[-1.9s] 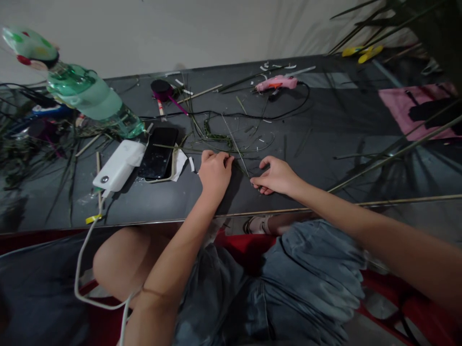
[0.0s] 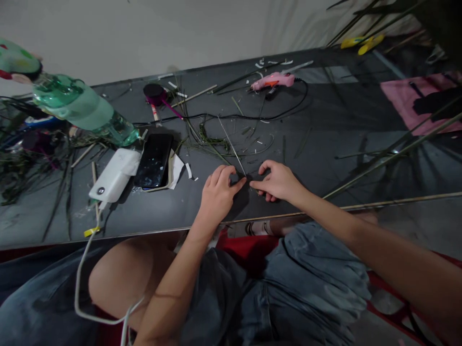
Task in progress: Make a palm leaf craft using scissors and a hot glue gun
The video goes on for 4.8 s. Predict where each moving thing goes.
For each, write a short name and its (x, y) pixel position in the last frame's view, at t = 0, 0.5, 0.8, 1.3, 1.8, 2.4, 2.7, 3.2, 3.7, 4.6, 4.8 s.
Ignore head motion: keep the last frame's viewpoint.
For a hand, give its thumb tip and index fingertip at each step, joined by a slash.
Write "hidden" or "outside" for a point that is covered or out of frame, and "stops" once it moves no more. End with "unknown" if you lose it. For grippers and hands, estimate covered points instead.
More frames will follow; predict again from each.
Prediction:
thin palm leaf strip with stiff midrib: (236, 154) (239, 157) (238, 155) (237, 166) (230, 158) (232, 119) (213, 153) (212, 169) (214, 171) (262, 113) (253, 118)
left hand: (235, 183)/(247, 179) (236, 176)/(245, 171) (244, 173)/(242, 176) (236, 172)/(240, 167) (242, 178)/(242, 174) (241, 170)/(244, 173) (238, 170)/(235, 167) (243, 174)/(241, 172) (241, 175)/(242, 181) (239, 180)/(240, 168) (212, 170)/(221, 160)
right hand: (250, 186)/(258, 175) (259, 184)/(262, 183) (265, 183)/(267, 181) (254, 168)/(251, 170) (256, 165)/(253, 169) (260, 160)/(257, 163) (247, 168)/(244, 172) (247, 172)/(245, 173) (250, 175)/(248, 176) (286, 155)/(284, 155) (348, 118)/(347, 118)

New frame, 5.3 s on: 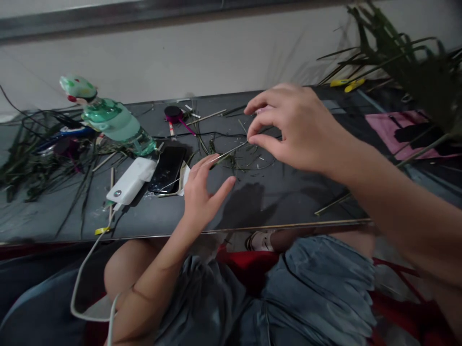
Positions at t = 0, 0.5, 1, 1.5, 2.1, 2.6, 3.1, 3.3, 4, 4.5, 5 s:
thin palm leaf strip with stiff midrib: (230, 152) (221, 152) (229, 139) (205, 146) (225, 116) (247, 155) (276, 168) (262, 181) (248, 183) (243, 197) (238, 179)
left hand: (233, 176)/(222, 156) (235, 179)/(225, 161) (216, 177)/(216, 167) (220, 195)/(214, 152) (193, 168)/(199, 172) (183, 151)/(181, 156) (185, 148)/(178, 145) (232, 192)/(235, 194) (257, 191)/(256, 195) (253, 193)/(253, 199) (241, 183)/(243, 189)
right hand: (242, 145)/(253, 140) (225, 125)/(244, 126) (257, 96)/(257, 93) (219, 109)/(213, 104) (268, 96)/(260, 79) (288, 161)/(287, 152) (284, 190)/(283, 185) (270, 200)/(269, 202) (255, 218)/(252, 221) (252, 180)/(229, 188) (266, 174)/(266, 180)

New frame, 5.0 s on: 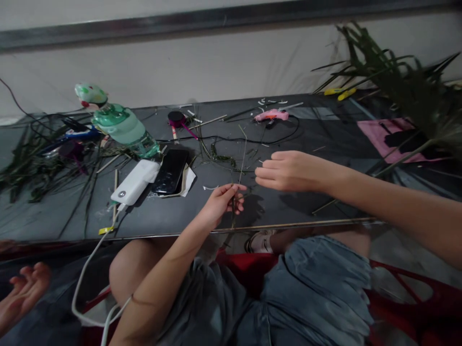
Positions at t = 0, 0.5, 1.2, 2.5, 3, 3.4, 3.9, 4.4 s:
thin palm leaf strip with stiff midrib: (240, 180) (237, 180) (270, 199) hidden hidden hidden hidden hidden
woven green palm leaf craft: (220, 158) (220, 158) (220, 158) (220, 158) (216, 160) (245, 130) (259, 128) (243, 155)
left hand: (243, 184)/(245, 190) (238, 183)/(243, 187) (248, 204)/(252, 221) unknown
right hand: (267, 174)/(266, 181) (276, 199)/(275, 191) (282, 171)/(288, 177) (243, 167)/(243, 166) (225, 159)/(224, 159) (258, 137)/(253, 135) (264, 133)/(262, 133) (256, 150)/(251, 151)

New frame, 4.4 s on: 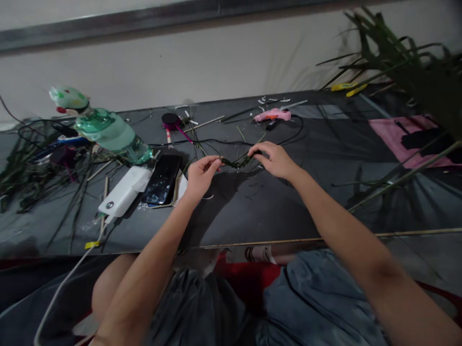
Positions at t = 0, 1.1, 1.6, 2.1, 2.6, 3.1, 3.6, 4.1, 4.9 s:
woven green palm leaf craft: (237, 163) (245, 157) (244, 159) (246, 161) (292, 92) (297, 121) (292, 127) stops
left hand: (220, 160)/(221, 157) (225, 160)/(228, 155) (225, 160)/(230, 157) (220, 163)/(230, 158) (216, 158)/(224, 153) (207, 149)/(207, 145) (187, 146)/(178, 128) (200, 154)/(193, 142) (216, 160)/(229, 142)
right hand: (254, 155)/(248, 156) (261, 145)/(255, 139) (259, 153)/(256, 150) (260, 154)/(251, 149) (294, 113)/(290, 109) (293, 125)/(300, 122) (289, 128)/(288, 121) (289, 129)/(288, 126) (289, 130)/(288, 127)

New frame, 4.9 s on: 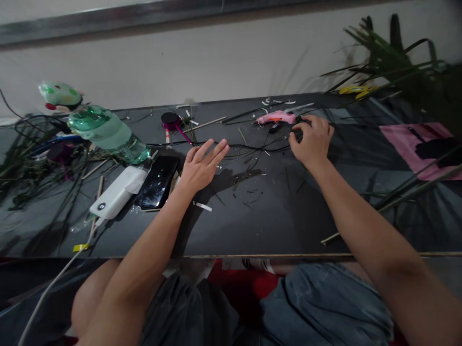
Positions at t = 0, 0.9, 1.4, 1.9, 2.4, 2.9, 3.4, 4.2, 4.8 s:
left hand: (214, 164)/(228, 145) (216, 165)/(225, 144) (217, 165)/(225, 145) (216, 165)/(225, 144) (214, 162)/(222, 147) (202, 155)/(211, 147) (189, 150)/(201, 151) (187, 153)/(197, 146) (205, 160)/(212, 158)

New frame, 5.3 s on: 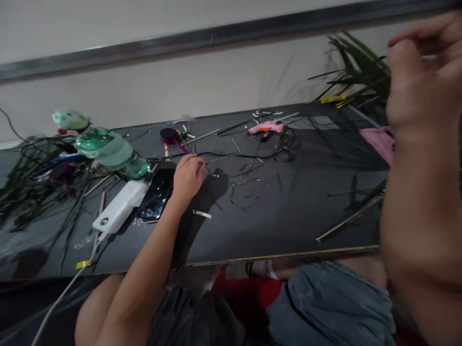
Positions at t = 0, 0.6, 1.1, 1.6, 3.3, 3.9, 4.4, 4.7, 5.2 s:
woven green palm leaf craft: (286, 146) (277, 160) (271, 161) (249, 169) (306, 191) (256, 129) (263, 128) stops
left hand: (203, 164)/(206, 164) (182, 168)/(181, 169) (219, 225)/(222, 221) (227, 239)/(231, 236) (199, 191)/(204, 192) (176, 166)/(178, 170) (121, 155)/(121, 159) (106, 160)/(105, 166) (124, 177)/(103, 169)
right hand: (396, 54)/(380, 49) (309, 182)/(312, 180) (244, 209)/(240, 207) (249, 167)/(245, 165) (357, 41)/(343, 56) (331, 97)/(333, 124) (323, 157)/(333, 152) (289, 170)/(287, 170) (237, 147)/(232, 146)

